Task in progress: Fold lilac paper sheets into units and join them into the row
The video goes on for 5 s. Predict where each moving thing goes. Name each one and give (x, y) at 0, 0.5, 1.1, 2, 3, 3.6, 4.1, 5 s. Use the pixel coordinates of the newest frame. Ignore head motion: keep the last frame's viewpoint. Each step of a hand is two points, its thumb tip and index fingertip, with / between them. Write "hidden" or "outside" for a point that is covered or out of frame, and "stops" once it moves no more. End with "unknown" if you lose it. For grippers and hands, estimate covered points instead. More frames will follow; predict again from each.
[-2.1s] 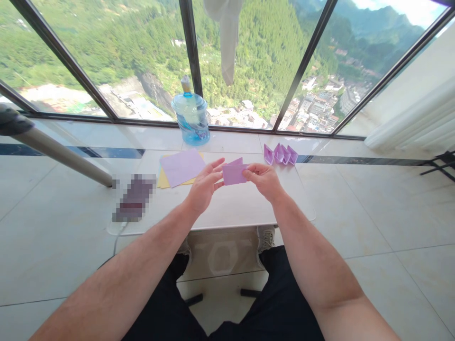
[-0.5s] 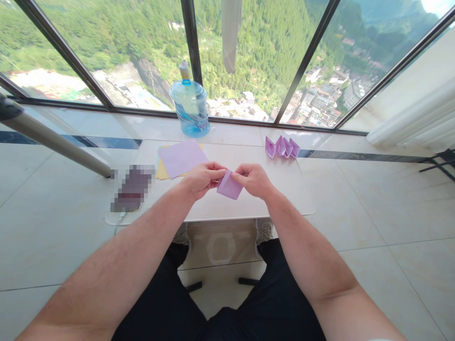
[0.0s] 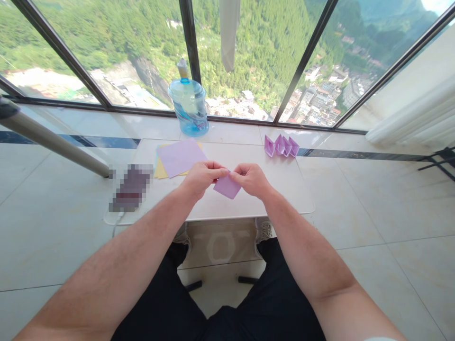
folded lilac paper: (227, 186) (223, 184) (223, 167) (223, 150) (223, 145) (219, 158) (225, 154) (233, 163)
left hand: (231, 172)/(225, 173) (227, 170)/(222, 171) (217, 164)/(214, 164) (216, 158)/(216, 157) (216, 154)/(217, 153) (223, 163)/(223, 161) (224, 163)/(221, 168) (231, 171)/(226, 179)
right hand: (230, 174)/(234, 180) (229, 181)/(238, 188) (239, 159)/(241, 160) (230, 161)/(236, 147) (225, 153)/(230, 158) (225, 163)/(226, 171) (229, 161)/(234, 168) (233, 156)/(235, 157)

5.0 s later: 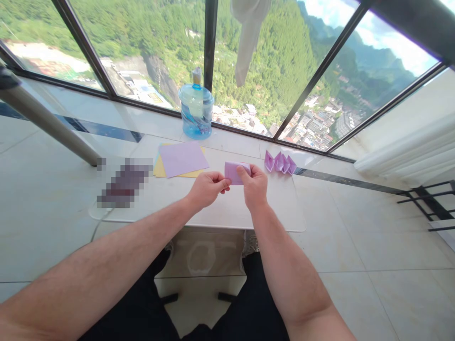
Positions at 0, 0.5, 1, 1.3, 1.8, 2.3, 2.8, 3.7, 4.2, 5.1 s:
folded lilac paper: (236, 173) (238, 176) (232, 182) (232, 190) (231, 189) (229, 184) (230, 173) (223, 180) (225, 181) (231, 176)
left hand: (233, 181)/(227, 187) (233, 184)/(228, 190) (224, 186)/(218, 192) (224, 189)/(217, 195) (222, 189)/(215, 194) (221, 187)/(214, 193) (228, 182)/(220, 187) (234, 181)/(229, 181) (235, 183)/(228, 182) (230, 180)/(227, 176)
right hand: (238, 166)/(238, 167) (233, 171)/(237, 174) (232, 176)/(232, 179) (228, 179)/(228, 179) (229, 177)/(229, 176) (233, 177)/(235, 179) (239, 173)/(239, 175) (233, 177)/(232, 177) (231, 177)/(232, 175) (240, 170)/(241, 174)

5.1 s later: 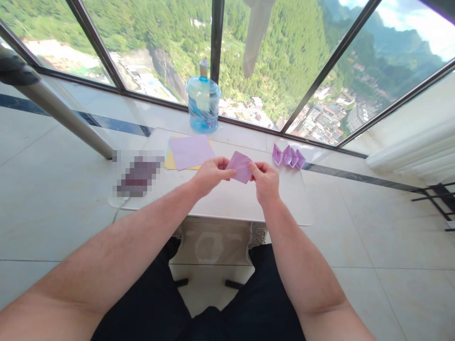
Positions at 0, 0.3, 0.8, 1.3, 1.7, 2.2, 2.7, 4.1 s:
left hand: (239, 172)/(236, 168) (234, 165)/(232, 156) (231, 170)/(229, 157) (236, 172)/(228, 164) (235, 169)/(232, 166) (235, 168)/(233, 163) (230, 168)/(235, 164) (237, 167)/(228, 155)
right hand: (249, 162)/(250, 167) (243, 167)/(247, 171) (244, 168)/(249, 166) (241, 173)/(243, 173) (242, 172)/(244, 174) (247, 170)/(241, 171) (246, 172)/(242, 170) (242, 172)/(245, 155)

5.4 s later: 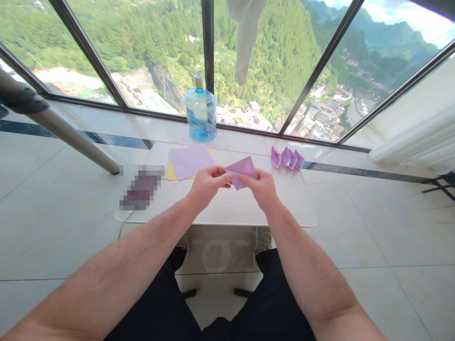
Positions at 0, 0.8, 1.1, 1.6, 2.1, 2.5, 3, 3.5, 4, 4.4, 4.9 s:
left hand: (235, 174)/(231, 177) (228, 169)/(223, 172) (231, 169)/(228, 173) (234, 173)/(229, 175) (236, 175)/(230, 178) (234, 177)/(227, 176) (229, 172)/(225, 175) (227, 171)/(222, 170) (227, 172)/(224, 172) (227, 172)/(223, 173) (233, 175)/(230, 177)

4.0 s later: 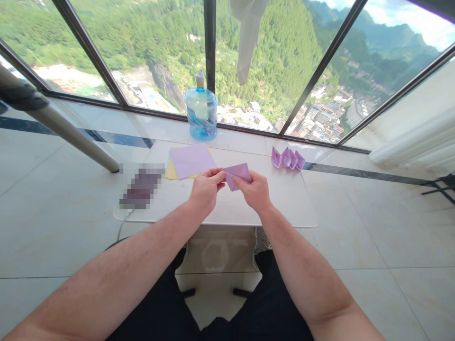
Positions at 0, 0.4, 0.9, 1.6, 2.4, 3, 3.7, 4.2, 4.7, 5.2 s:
folded lilac paper: (237, 175) (237, 175) (234, 174) (231, 169) (239, 164) (237, 172) (237, 180) stops
left hand: (228, 172)/(224, 172) (228, 172)/(224, 172) (234, 175)/(231, 177) (230, 171)/(226, 173) (238, 182)/(243, 175) (229, 174)/(232, 173) (229, 176)/(229, 174) (235, 177)/(230, 168) (235, 177)/(231, 173) (232, 170)/(229, 174)
right hand: (235, 178)/(235, 180) (234, 178)/(234, 179) (234, 178)/(236, 180) (239, 174)/(237, 179) (239, 171)/(237, 172) (244, 174)/(242, 177) (250, 181)/(245, 178) (246, 183)/(240, 179) (239, 176)/(239, 179) (240, 176)/(240, 179)

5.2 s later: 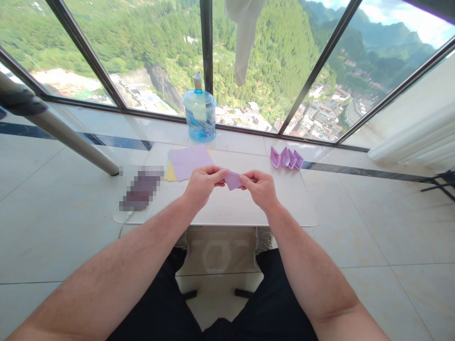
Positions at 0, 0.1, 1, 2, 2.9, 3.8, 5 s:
left hand: (230, 171)/(228, 175) (229, 170)/(227, 175) (225, 167)/(222, 171) (234, 169)/(237, 171) (236, 173)/(238, 174) (232, 178)/(235, 188) (235, 175)/(238, 164)
right hand: (239, 177)/(239, 180) (238, 177)/(239, 180) (238, 175)/(237, 185) (235, 183)/(235, 180) (236, 183)/(237, 182) (235, 178)/(240, 171) (247, 174)/(240, 169)

